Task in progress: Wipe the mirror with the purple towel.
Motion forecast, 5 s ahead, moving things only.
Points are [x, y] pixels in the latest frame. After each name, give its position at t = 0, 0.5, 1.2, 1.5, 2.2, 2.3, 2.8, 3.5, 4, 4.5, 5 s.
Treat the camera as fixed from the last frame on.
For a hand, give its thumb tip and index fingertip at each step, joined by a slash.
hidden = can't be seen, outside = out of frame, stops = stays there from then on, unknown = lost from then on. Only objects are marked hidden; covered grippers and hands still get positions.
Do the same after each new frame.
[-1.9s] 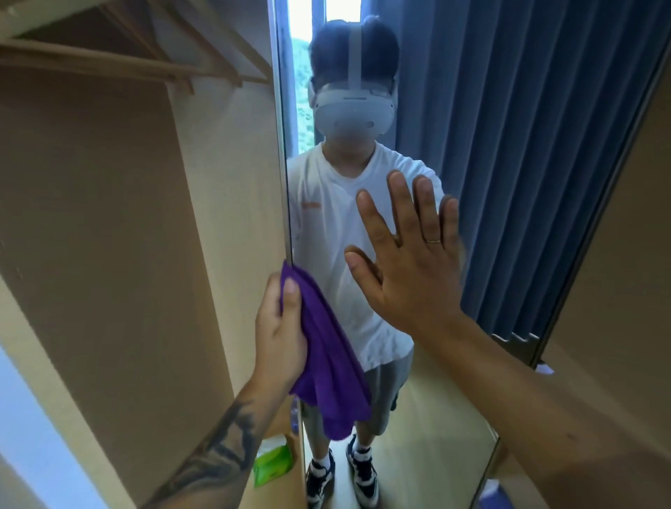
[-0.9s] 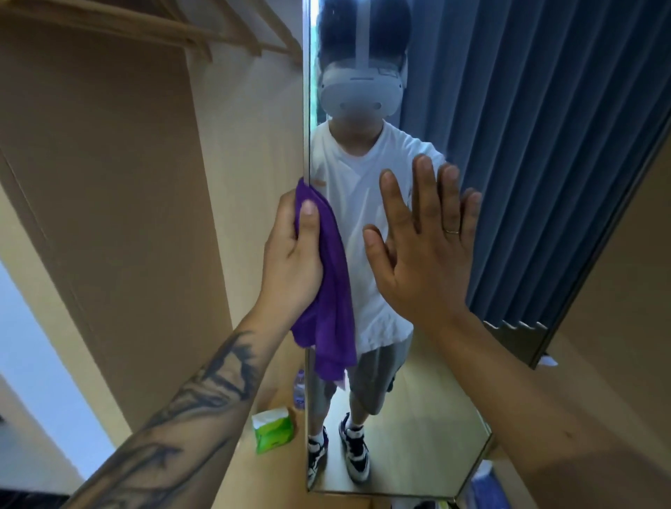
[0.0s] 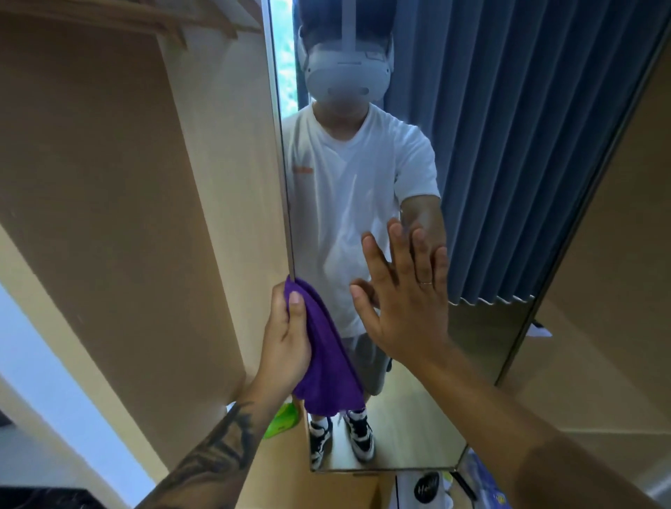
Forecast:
purple towel: [326, 352] [327, 366] [319, 360] [320, 345] [329, 383] [324, 376] [324, 387] [320, 388] [320, 385] [321, 410] [326, 413]
left hand: [297, 291]/[311, 296] [298, 308]/[318, 310] [295, 301]/[312, 301] [292, 280]/[309, 292] [302, 321]/[316, 326] [302, 321]/[316, 323] [307, 333]/[315, 328] [303, 337]/[310, 339] [300, 334]/[309, 330] [304, 366]/[315, 370] [304, 362]/[313, 367]
right hand: [358, 280]/[377, 233] [359, 279]/[379, 233] [360, 279]/[379, 234] [359, 280]/[379, 236] [357, 281]/[377, 236] [357, 279]/[377, 235] [356, 336]/[368, 291] [351, 344]/[369, 300] [350, 346]/[369, 302] [351, 350]/[368, 306] [348, 356]/[368, 313]

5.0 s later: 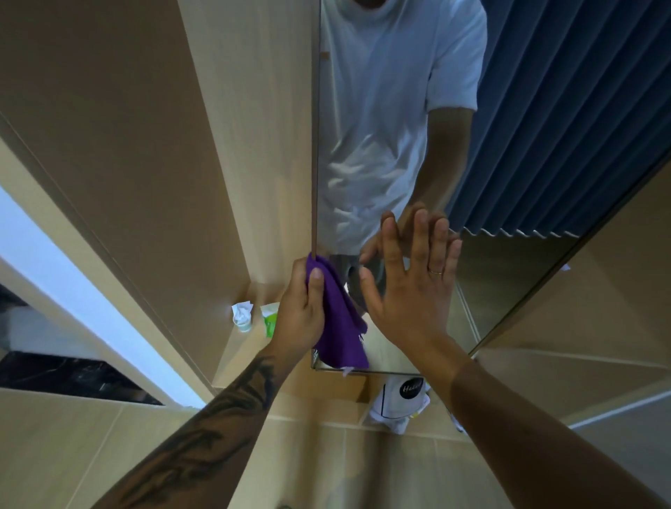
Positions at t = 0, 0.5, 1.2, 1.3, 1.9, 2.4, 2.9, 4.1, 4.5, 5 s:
purple towel: [338, 318] [339, 314] [335, 321] [335, 314] [336, 307] [329, 319] [325, 286] [326, 312] [322, 324] [324, 333]
left hand: [318, 266]/[327, 272] [316, 264]/[324, 272] [311, 280]/[324, 285] [310, 269]/[322, 269] [310, 259]/[321, 257] [314, 282]/[326, 287] [311, 240]/[324, 240] [315, 273]/[329, 271] [310, 284]/[322, 280] [311, 298]/[321, 290]
right hand: [366, 264]/[396, 218] [365, 297]/[388, 250] [367, 311]/[380, 265] [365, 312]/[378, 268] [370, 306]/[377, 261] [350, 280]/[376, 241] [362, 295]/[388, 265] [358, 293]/[388, 270] stops

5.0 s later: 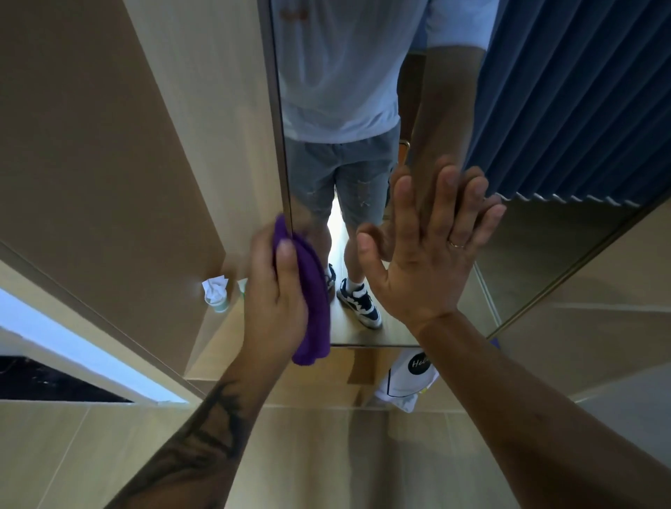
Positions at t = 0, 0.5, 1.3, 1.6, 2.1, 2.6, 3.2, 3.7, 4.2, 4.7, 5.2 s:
purple towel: [311, 296] [318, 322] [320, 333] [317, 309] [309, 315] [309, 321] [314, 322] [310, 302] [313, 324] [318, 350] [308, 300]
left hand: [286, 240]/[301, 227] [296, 280]/[310, 276] [298, 287]/[308, 289] [295, 258]/[310, 259] [287, 270]/[306, 267] [287, 292]/[301, 271] [291, 290]/[297, 269] [291, 281]/[290, 255] [296, 302]/[294, 279] [291, 321]/[303, 313] [286, 277]/[293, 256]
right hand: [362, 230]/[416, 180] [363, 228]/[414, 178] [353, 287]/[385, 247] [349, 311]/[376, 279] stops

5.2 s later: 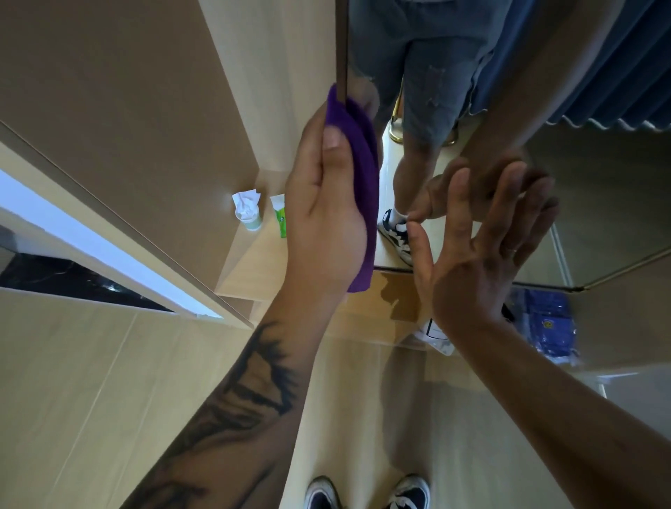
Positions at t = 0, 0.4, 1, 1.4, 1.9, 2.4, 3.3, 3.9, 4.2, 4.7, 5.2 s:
purple towel: [360, 187] [358, 290] [353, 237] [381, 290] [353, 250] [359, 278] [355, 313] [364, 356] [368, 328] [355, 290] [404, 300]
left hand: [330, 143]/[341, 117] [334, 259]/[351, 250] [335, 211]/[351, 202] [339, 247]/[358, 233] [332, 214]/[353, 209] [331, 232]/[353, 228] [333, 280]/[348, 279] [370, 301]/[372, 293] [346, 227]/[329, 191] [339, 221]/[344, 206] [340, 223]/[341, 220]
right hand: [418, 217]/[474, 164] [419, 216]/[474, 168] [422, 217]/[473, 171] [419, 218]/[472, 172] [422, 215]/[464, 168] [421, 221]/[474, 174] [408, 256]/[439, 211] [366, 338]/[377, 285] [377, 294]/[389, 287] [342, 298]/[350, 253] [415, 293]/[434, 270]

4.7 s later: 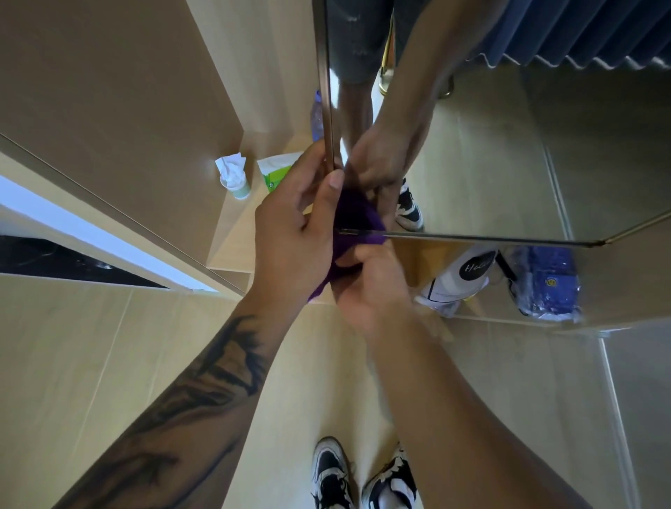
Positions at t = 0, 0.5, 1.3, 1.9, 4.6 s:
purple towel: [351, 255] [406, 263] [393, 267] [463, 266] [448, 269]
left hand: [329, 175]/[334, 158] [331, 177]/[332, 175] [333, 177]/[335, 162] [333, 179]/[329, 194] [334, 177]/[330, 202]
right hand: [338, 264]/[345, 215] [418, 256]/[438, 229] [395, 256]/[408, 233] [486, 255]/[469, 246] [470, 254]/[469, 239]

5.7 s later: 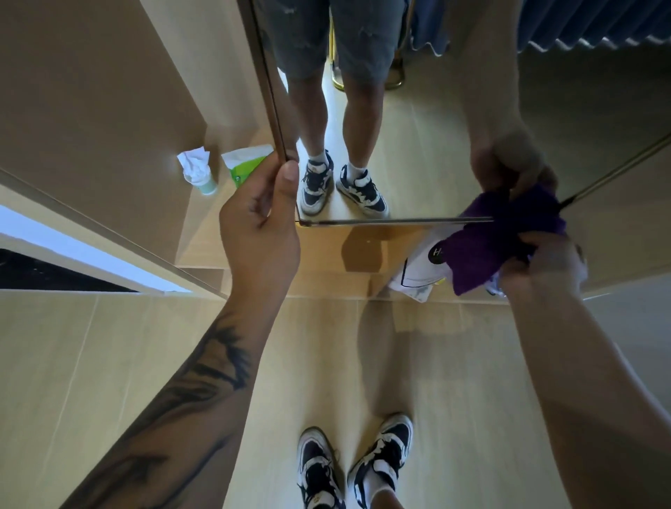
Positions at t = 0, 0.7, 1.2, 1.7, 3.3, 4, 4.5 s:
purple towel: [495, 250] [317, 241] [482, 247] [465, 242] [507, 250] [207, 220] [383, 250]
left hand: [288, 164]/[295, 183] [285, 165]/[285, 193] [287, 162]/[299, 194] [285, 161]/[289, 187] [287, 160]/[298, 190] [286, 166]/[295, 166] [283, 162]/[289, 174]
right hand: [507, 241]/[527, 216] [310, 252]/[330, 228] [481, 236]/[470, 234] [471, 233]/[470, 224] [526, 240]/[535, 226] [285, 235]/[269, 213] [394, 242]/[399, 232]

